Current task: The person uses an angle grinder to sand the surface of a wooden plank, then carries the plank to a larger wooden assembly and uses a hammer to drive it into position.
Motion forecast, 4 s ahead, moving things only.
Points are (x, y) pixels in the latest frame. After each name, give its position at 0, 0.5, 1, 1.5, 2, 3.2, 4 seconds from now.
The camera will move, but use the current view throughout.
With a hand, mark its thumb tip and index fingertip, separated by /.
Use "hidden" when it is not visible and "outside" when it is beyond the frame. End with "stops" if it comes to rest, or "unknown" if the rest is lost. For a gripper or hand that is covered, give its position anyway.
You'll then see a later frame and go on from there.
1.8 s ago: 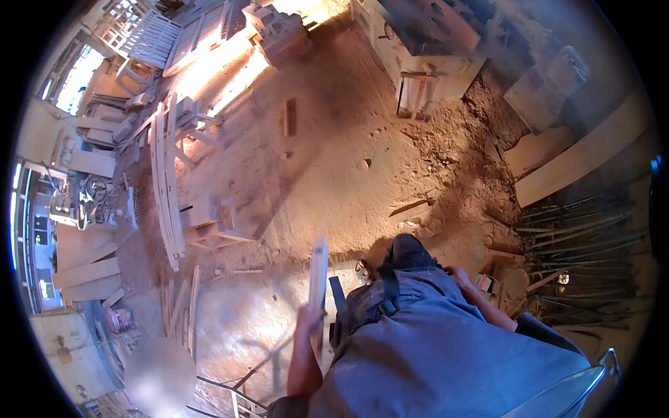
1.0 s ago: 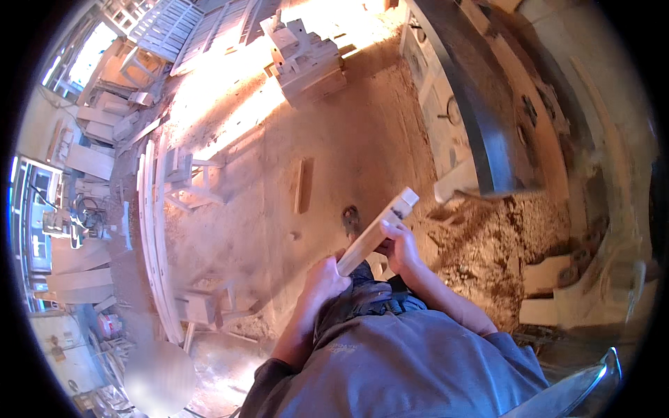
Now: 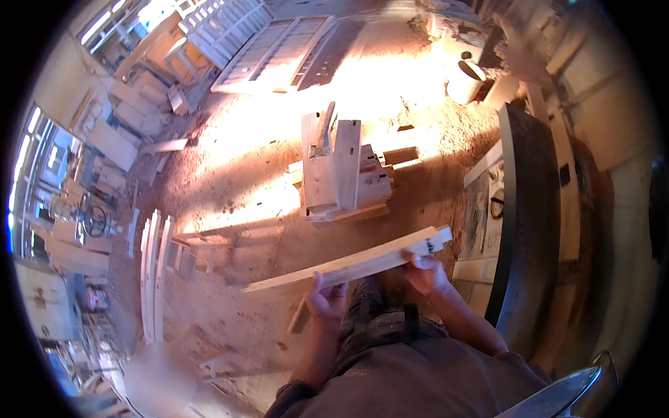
curved wooden plank with tenon ends: (350, 266) (292, 261) (343, 279) (369, 250) (355, 269) (336, 159) (284, 139)
hammer with wooden handle: (325, 130) (325, 130) (322, 144) (318, 117) (330, 102) (360, 115) (395, 117)
left hand: (313, 274)/(326, 266) (269, 264)/(273, 261) (332, 278)/(326, 285) (372, 240)/(360, 253) (366, 254)/(348, 271) (349, 180)/(328, 170) (272, 139)/(252, 137)
right hand: (417, 259)/(406, 246) (394, 190)/(392, 187) (332, 129)/(317, 125) (338, 114)/(337, 116) (335, 120)/(332, 118) (353, 131)/(357, 132) (394, 133)/(396, 133)

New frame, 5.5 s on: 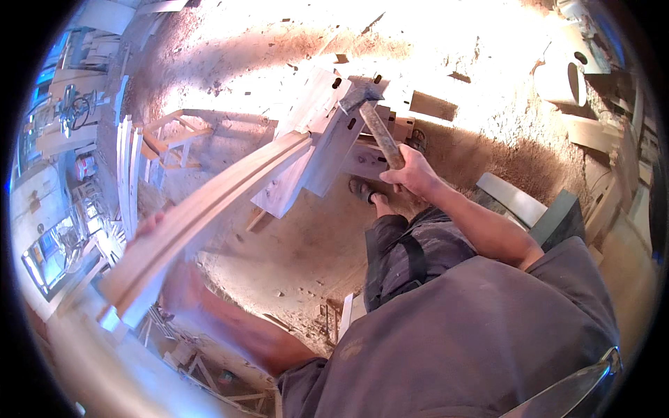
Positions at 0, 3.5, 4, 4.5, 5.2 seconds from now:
curved wooden plank with tenon ends: (214, 204) (177, 227) (177, 228) (176, 231) (179, 194)
hammer with wooden handle: (379, 134) hidden hidden hidden (333, 49)
left hand: (178, 264)/(135, 228) (189, 149)/(123, 112) (188, 152)/(121, 112) (188, 160)/(125, 124) (205, 161)/(152, 137)

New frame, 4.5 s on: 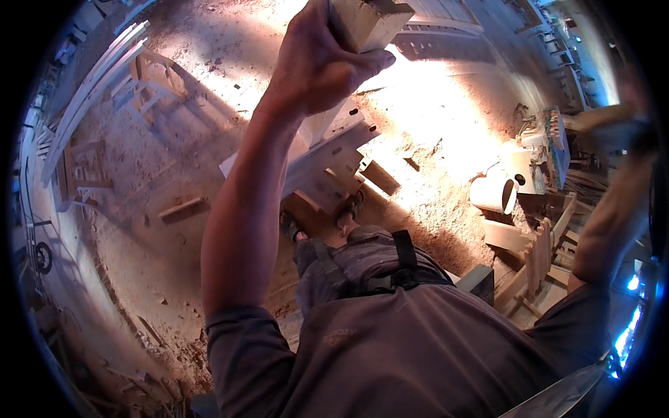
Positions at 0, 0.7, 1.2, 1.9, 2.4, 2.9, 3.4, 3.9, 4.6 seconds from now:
curved wooden plank with tenon ends: (343, 68) (330, 63) (308, 103) (317, 99) (330, 88) stops
hammer with wooden handle: (606, 121) (444, 81) (408, 224) (425, 218) (402, 330) (381, 355) (396, 355) (412, 348) hidden
left hand: (387, 51)/outside (358, 63)/(339, 14) (346, 54)/outside (310, 33)/(293, 9) (396, 95)/(398, 80) (245, 252)/(240, 244) (204, 320)/(195, 306) (202, 336)/(195, 325) (194, 359)/(194, 356)

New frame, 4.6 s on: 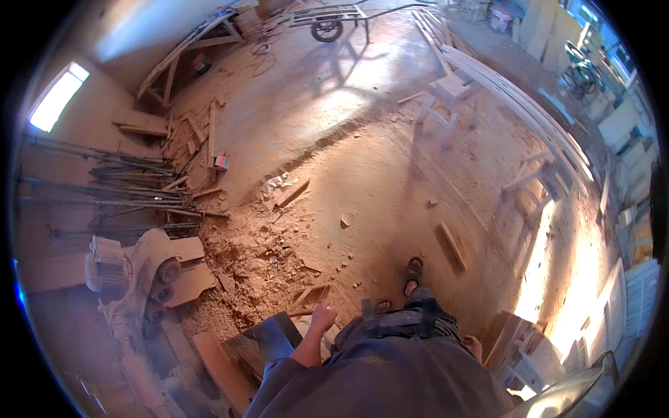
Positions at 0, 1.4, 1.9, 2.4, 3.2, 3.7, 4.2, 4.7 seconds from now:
left hand: (336, 310)/(332, 304) (278, 159)/(282, 160) (350, 181)/(344, 193) (388, 184)/(388, 196) (331, 190)/(327, 204) (231, 36)/(183, 56) outside/(203, 2) (242, 8)/(203, 21)
right hand: (462, 346)/(464, 338) (429, 189)/(428, 191) (396, 68)/(397, 68) (355, 79)/(352, 81) (347, 104)/(343, 108) (341, 101)/(336, 106) (330, 96)/(321, 105) (332, 93)/(331, 100)

